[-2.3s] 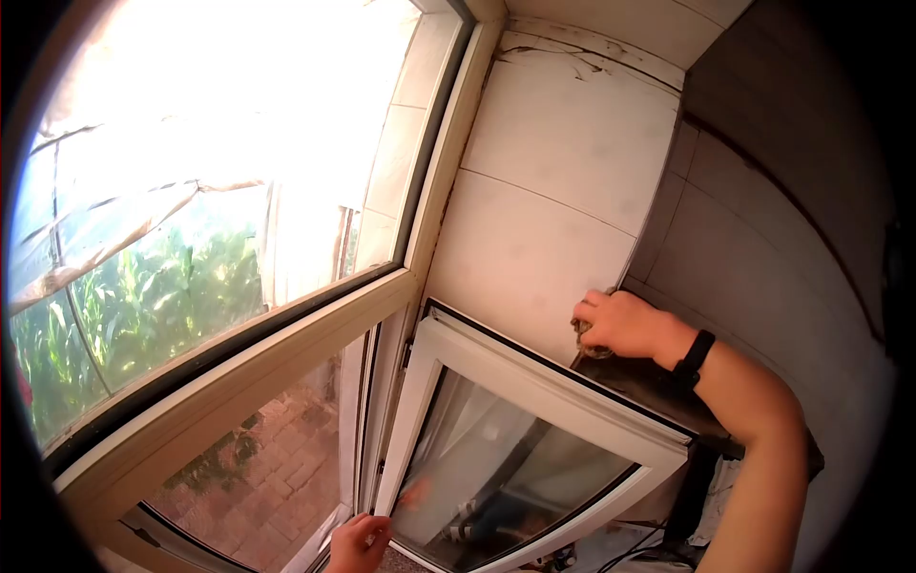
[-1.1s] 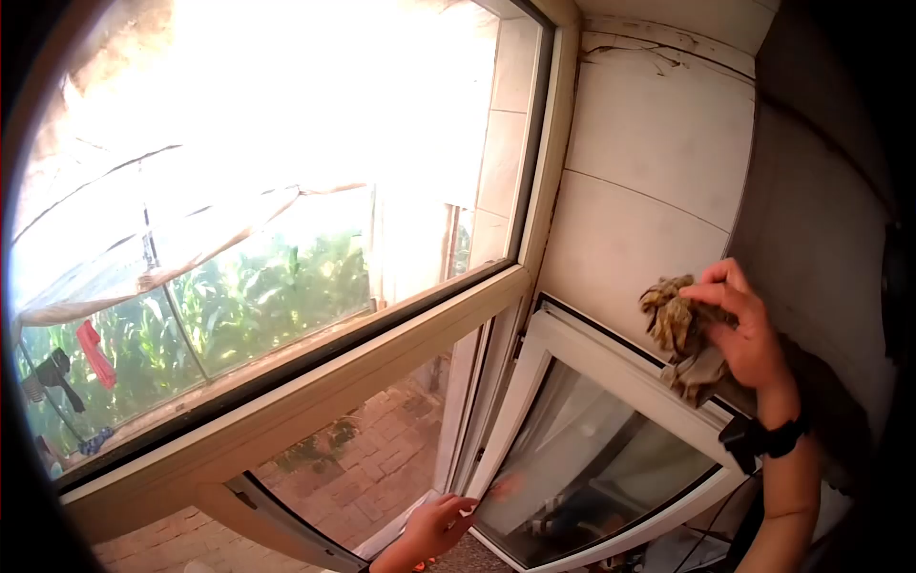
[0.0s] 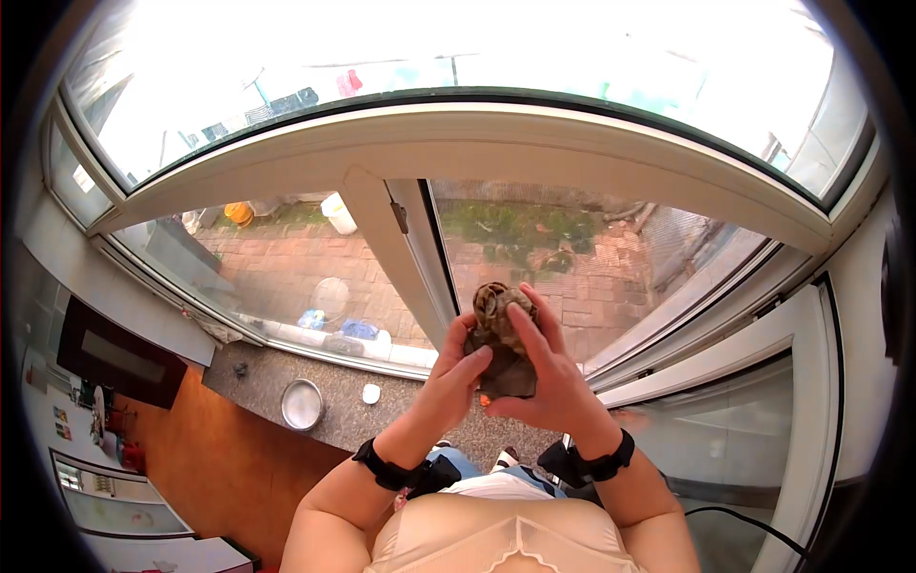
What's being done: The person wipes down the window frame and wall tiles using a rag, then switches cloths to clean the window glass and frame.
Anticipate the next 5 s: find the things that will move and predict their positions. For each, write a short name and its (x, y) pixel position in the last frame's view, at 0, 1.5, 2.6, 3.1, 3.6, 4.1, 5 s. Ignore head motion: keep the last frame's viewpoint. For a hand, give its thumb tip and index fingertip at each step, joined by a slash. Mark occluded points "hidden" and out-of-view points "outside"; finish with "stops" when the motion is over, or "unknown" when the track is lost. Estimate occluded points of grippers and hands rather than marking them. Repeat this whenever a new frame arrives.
left hand: (484, 346)/(482, 308) (202, 211)/(196, 171) (223, 202)/(188, 164) (231, 206)/(204, 169) (206, 195)/(200, 169) (211, 185)/(207, 167) (232, 198)/(196, 168)

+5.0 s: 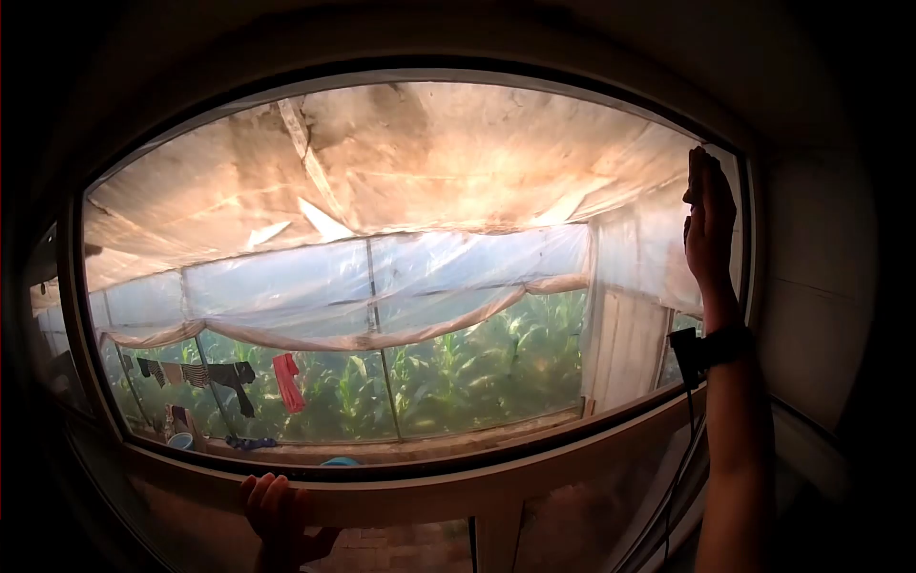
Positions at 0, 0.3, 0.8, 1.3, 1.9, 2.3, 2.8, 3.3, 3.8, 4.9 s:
olive-brown patterned rag: (694, 180) (743, 235) (561, 184) (97, 343) (271, 248) (728, 292) (682, 349) (233, 435) (601, 416) (325, 232)
left hand: (336, 520)/(302, 488) (334, 515)/(296, 481) (325, 530)/(302, 491) (239, 554)/(207, 519) (189, 479)/(159, 450) (187, 474)/(175, 452) (188, 472)/(177, 451) (185, 474)/(178, 455) (178, 466)/(177, 465) (178, 464)/(175, 462)
right hand: (702, 199)/(704, 156) (743, 247)/(750, 218) (565, 211)/(560, 148) (93, 364)/(71, 336) (315, 276)/(246, 228) (726, 296)/(737, 266) (666, 361)/(690, 323) (228, 490)/(205, 441) (601, 438)/(585, 434) (345, 240)/(301, 186)

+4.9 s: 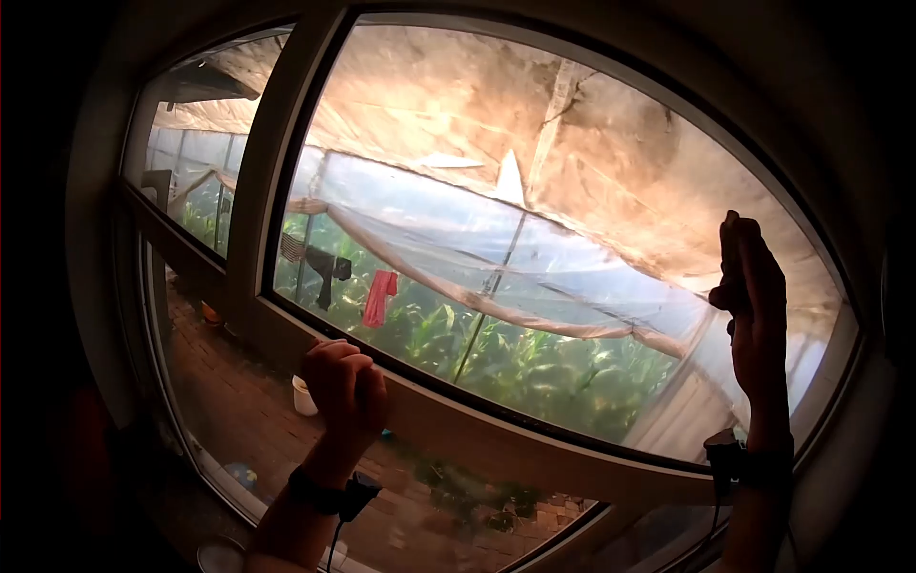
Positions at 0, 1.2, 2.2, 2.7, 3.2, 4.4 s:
olive-brown patterned rag: (728, 264) (295, 123) (642, 446) (771, 481) (630, 480) (651, 473)
left hand: (372, 362)/(368, 359) (312, 403)/(301, 376) (332, 370)/(322, 351) (349, 367)/(350, 350) (316, 388)/(310, 365) (378, 429)/(369, 400)
right hand: (734, 277)/(735, 226) (303, 140)/(276, 123) (629, 479)/(639, 476) (778, 481)/(776, 484) (638, 488)/(639, 466) (631, 493)/(637, 479)

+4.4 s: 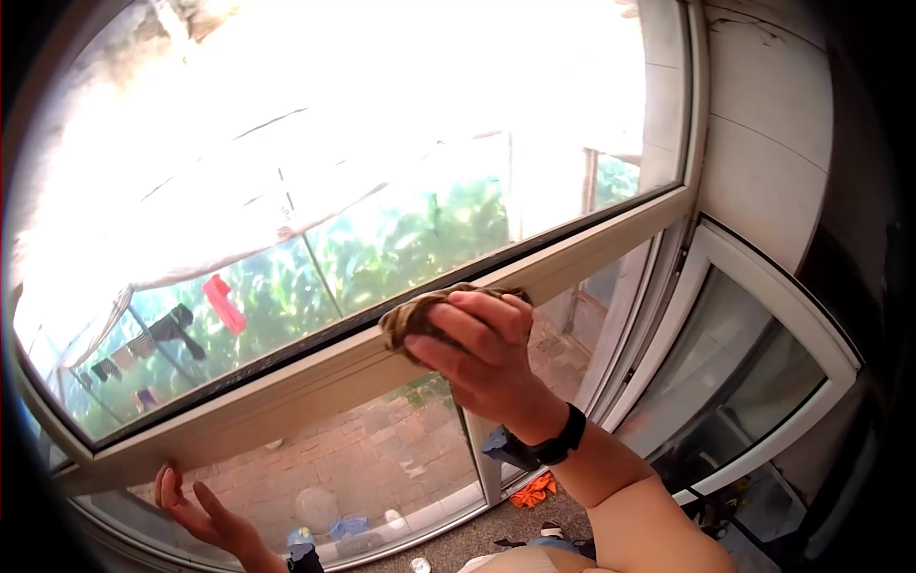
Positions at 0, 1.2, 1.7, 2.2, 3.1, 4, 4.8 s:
olive-brown patterned rag: (437, 318) hidden (644, 254) (650, 238) (522, 344) (624, 273) (510, 365)

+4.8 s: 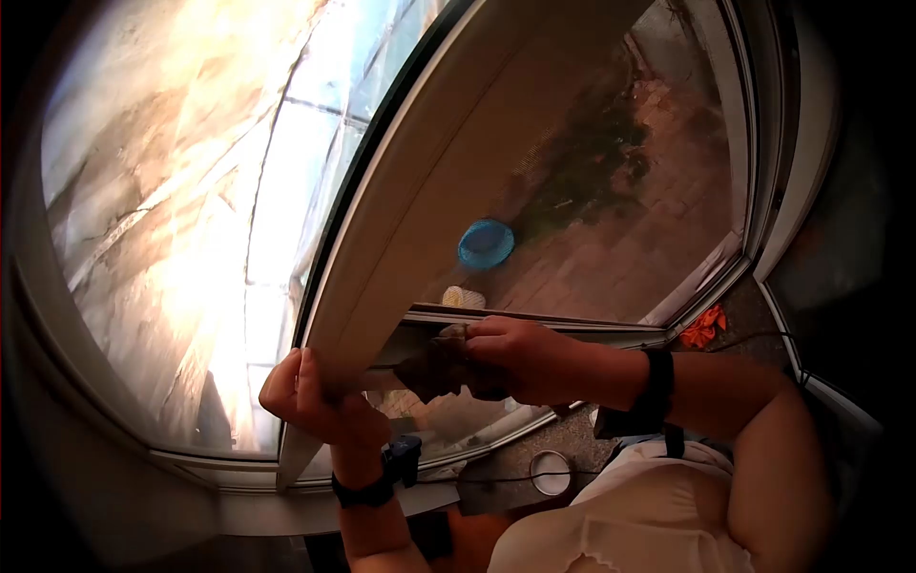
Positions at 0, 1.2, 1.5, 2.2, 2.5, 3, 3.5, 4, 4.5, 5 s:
olive-brown patterned rag: (447, 365) (732, 2) outside outside (679, 39) (414, 351) (420, 424) outside outside (451, 336)
left hand: (350, 390)/(304, 343) (340, 372)/(304, 341) (336, 355)/(309, 331) (344, 388)/(303, 348) (346, 387)/(304, 345) (352, 399)/(320, 357) (294, 465)/(269, 443) (300, 425)/(279, 416) stops

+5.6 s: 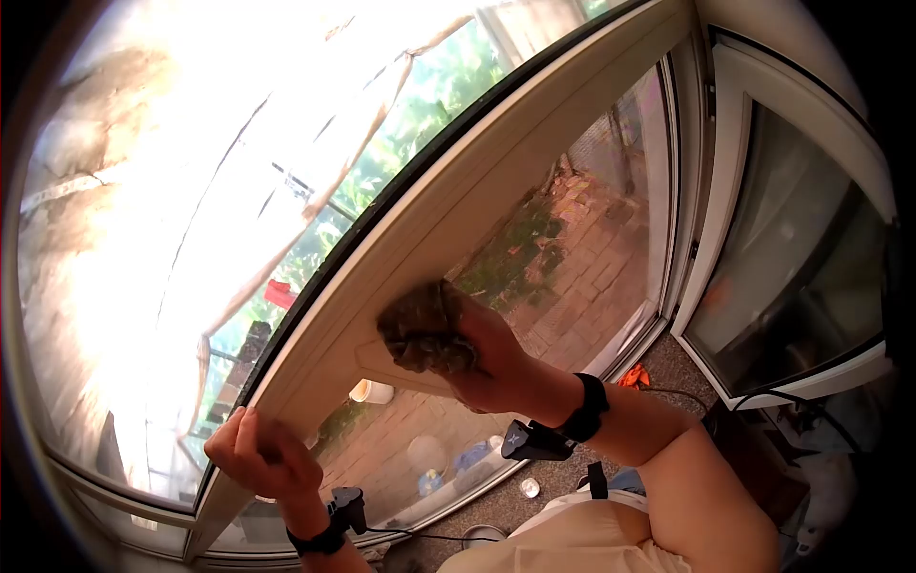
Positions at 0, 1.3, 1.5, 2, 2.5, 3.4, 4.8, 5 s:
olive-brown patterned rag: (426, 331) (485, 359) (448, 342) (557, 393) (432, 491) (470, 556) hidden hidden
left hand: (270, 427)/(251, 409) (276, 425)/(253, 405) (279, 425)/(252, 402) (277, 450)/(241, 422) (428, 525)/(410, 480) (473, 561)/(473, 560) (485, 479)/(471, 460) (559, 445)/(557, 419)
right hand: (427, 357)/(408, 332) (477, 383)/(467, 360) (454, 366)/(429, 348) (562, 389)/(535, 364) (441, 494)/(409, 474) (462, 537)/(460, 533) (614, 399)/(614, 395) (653, 383)/(653, 381)

